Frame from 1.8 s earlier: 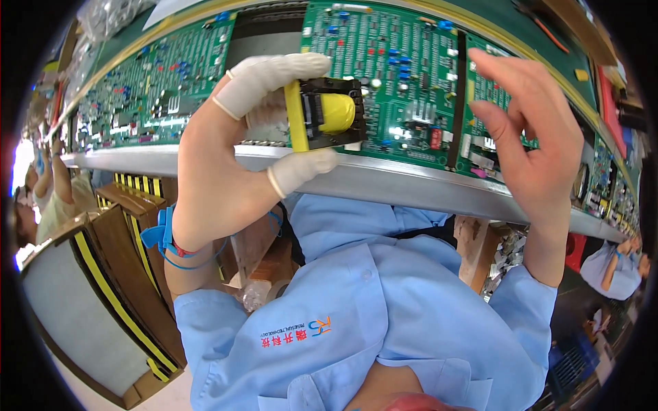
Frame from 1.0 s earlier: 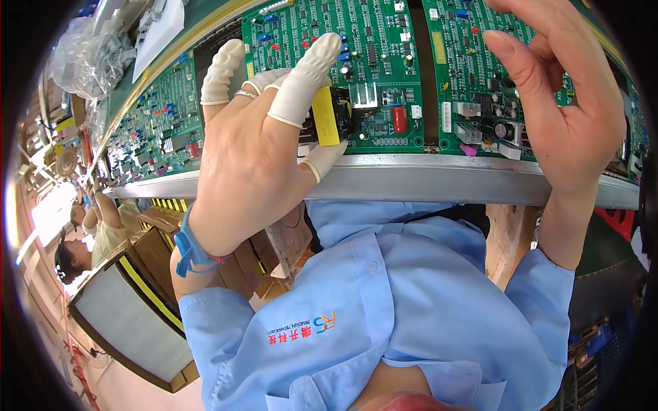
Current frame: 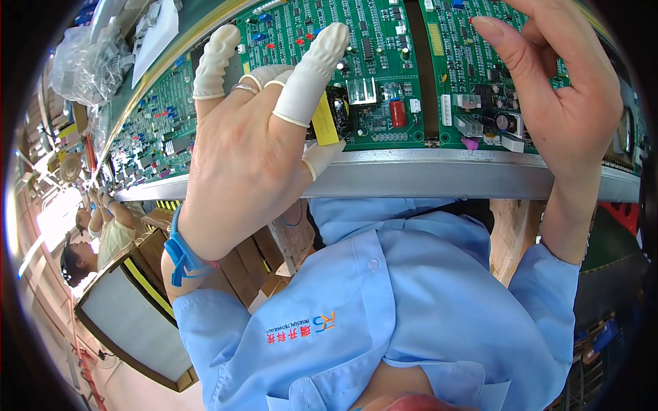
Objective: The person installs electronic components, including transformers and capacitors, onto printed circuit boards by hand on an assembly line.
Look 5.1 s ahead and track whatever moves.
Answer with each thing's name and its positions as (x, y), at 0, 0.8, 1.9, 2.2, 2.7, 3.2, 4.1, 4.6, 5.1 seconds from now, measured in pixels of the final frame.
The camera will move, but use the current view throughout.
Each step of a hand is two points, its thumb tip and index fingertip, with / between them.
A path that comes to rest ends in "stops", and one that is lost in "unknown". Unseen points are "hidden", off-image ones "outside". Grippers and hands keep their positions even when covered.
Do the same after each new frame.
yellow and black transformer: (327, 117) (337, 122) (351, 115) (335, 109) (296, 143) stops
left hand: (308, 139)/(338, 40) (314, 137)/(370, 43) (336, 135)/(406, 37) (318, 132)/(372, 39) (328, 235)/(299, 25) (68, 277)/(100, 13) (175, 108)/(177, 76) (169, 92)/(197, 58) (296, 94)/(289, 56)
right hand: (475, 26)/outside (485, 27)/outside (515, 7)/outside (514, 11)/outside (517, 28)/outside (364, 122)/(349, 80) unknown

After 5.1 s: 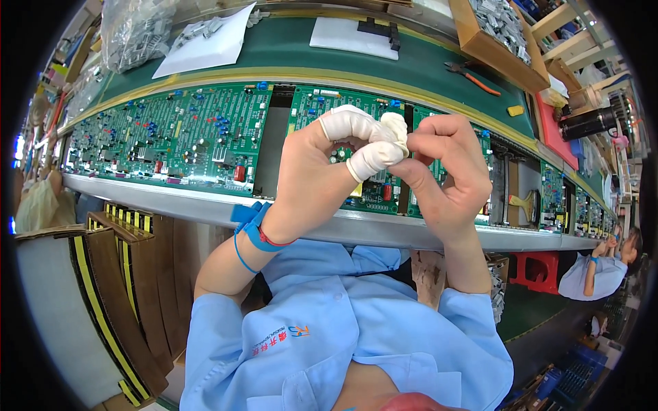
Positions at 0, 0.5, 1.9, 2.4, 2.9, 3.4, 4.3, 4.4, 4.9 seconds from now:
left hand: (394, 155)/(383, 139) (409, 161)/(396, 147) (403, 140)/(392, 126) (404, 147)/(399, 111) (397, 169)/(431, 139) (437, 172)/(479, 139) (467, 173)/(477, 146) (453, 162)/(465, 132) (413, 137)/(414, 124)
right hand: (388, 164)/(405, 144) (421, 157)/(428, 144) (406, 178)/(412, 147) (400, 231)/(406, 136) (380, 264)/(398, 143) (358, 271)/(386, 130) (389, 275)/(426, 83) (360, 265)/(417, 77) (366, 189)/(434, 90)

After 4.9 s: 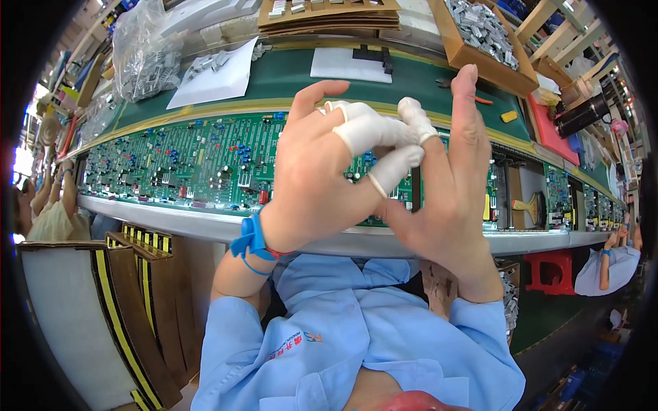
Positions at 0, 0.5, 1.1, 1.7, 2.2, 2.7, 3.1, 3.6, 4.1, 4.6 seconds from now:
left hand: (401, 151)/(399, 139) (388, 142)/(385, 132) (407, 144)/(411, 116) (403, 154)/(409, 144) (407, 190)/(415, 185) (418, 206)/(434, 191) (396, 193)/(390, 178) (418, 231)/(418, 216) (392, 227)/(396, 201) (419, 206)/(406, 181)
right hand: (365, 200)/(414, 108) (400, 145)/(401, 131) (393, 236)/(407, 88) (463, 246)/(404, 105) (409, 302)/(415, 105) (399, 191)/(406, 138) (415, 181)/(412, 175) (409, 221)/(391, 204) (418, 217)/(399, 200) (419, 197)/(406, 181)

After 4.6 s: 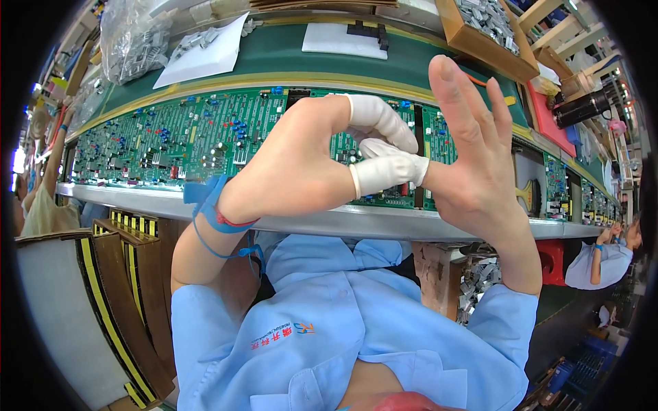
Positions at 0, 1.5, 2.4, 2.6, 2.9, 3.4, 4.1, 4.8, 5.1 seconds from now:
left hand: (421, 182)/(406, 155) (368, 106)/(382, 88) (391, 159)/(404, 148) (411, 193)/(425, 178) (402, 237)/(409, 208) (355, 249)/(374, 229) (355, 276)/(350, 253) (367, 237)/(371, 212) (378, 221)/(378, 197)
right hand: (418, 175)/(405, 156) (381, 152)/(378, 68) (404, 214)/(352, 83) (502, 210)/(413, 168) (448, 306)/(408, 284) (393, 273)/(364, 250) (387, 315)/(379, 315) (385, 238)/(390, 311) (428, 224)/(363, 279)

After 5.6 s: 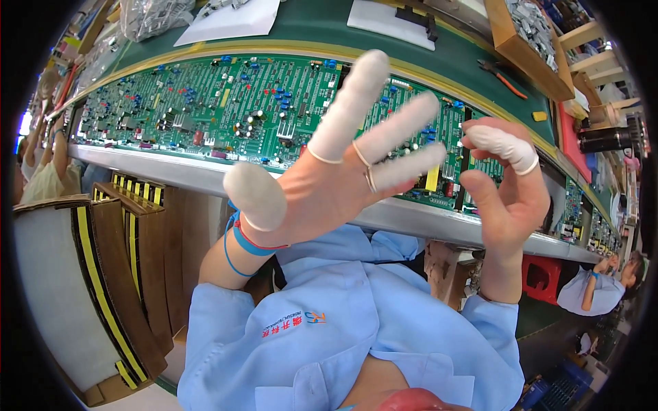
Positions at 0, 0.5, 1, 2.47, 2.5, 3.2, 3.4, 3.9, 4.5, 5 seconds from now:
yellow and black transformer: (433, 178) (433, 178) (449, 177) (526, 199) (527, 200) hidden hidden hidden hidden hidden
green circuit board: (401, 139) (401, 139) (425, 140) (508, 170) (510, 171) (546, 173) stops
green circuit board: (485, 170) (485, 170) (498, 171) (548, 189) (550, 190) (572, 193) stops
green circuit board: (280, 111) (280, 111) (280, 111) (295, 109) (300, 110) (396, 135) (406, 138) (411, 140) stops
green circuit board: (185, 103) (185, 103) (188, 99) (214, 97) (218, 96) (289, 109) (289, 119) (306, 124) stops
left hand: (192, 167)/(373, 68) (172, 129)/(266, 58) (154, 151)/(162, 119) (222, 97)/(221, 78) (226, 98)/(225, 79) (340, 131)/(335, 95) (340, 107)/(325, 82) (283, 37)/(291, 30) (300, 18)/(301, 13) (310, 19)/(300, 17)
right hand: (462, 167)/(479, 132) (407, 205)/(394, 169) (370, 210)/(356, 177) (477, 215)/(483, 191) (480, 215)/(486, 192) (450, 92)/(454, 87) (402, 39)/(396, 29) (302, 7)/(294, 1) (324, 16)/(326, 9) (389, 52)/(385, 45)

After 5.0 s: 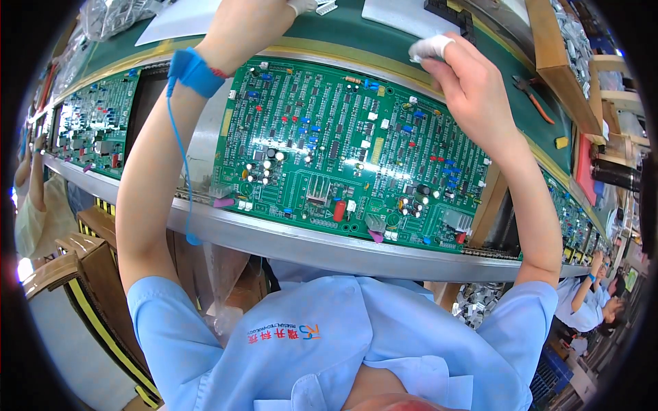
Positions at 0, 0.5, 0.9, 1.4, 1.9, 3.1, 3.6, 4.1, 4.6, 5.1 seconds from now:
small white connector: hidden (219, 62) (200, 126) (222, 165) (223, 174) stops
small white connector: (416, 58) (322, 49) (308, 58) (292, 69) stops
small white connector: hidden hidden hidden hidden hidden (377, 128) (371, 223) (385, 208) (386, 216) (386, 216)
small white connector: hidden hidden hidden hidden hidden (433, 104) (436, 108) (444, 113) (449, 117) (449, 117)
left hand: (313, 2)/outside (221, 70)/(222, 52) (204, 132)/(201, 131) (217, 168)/(214, 169) (198, 148)/(188, 152) (356, 118)/(348, 101) (357, 219)/(356, 209) (369, 206)/(351, 210) (314, 176)/(295, 167) outside
right hand: (424, 64)/(419, 52) (330, 38)/(318, 37) (290, 54)/(276, 38) (309, 3)/outside outside (438, 101)/(436, 97) (443, 102)/(442, 99) (450, 105)/(449, 106) (453, 78)/(447, 69) (464, 41)/(462, 25)

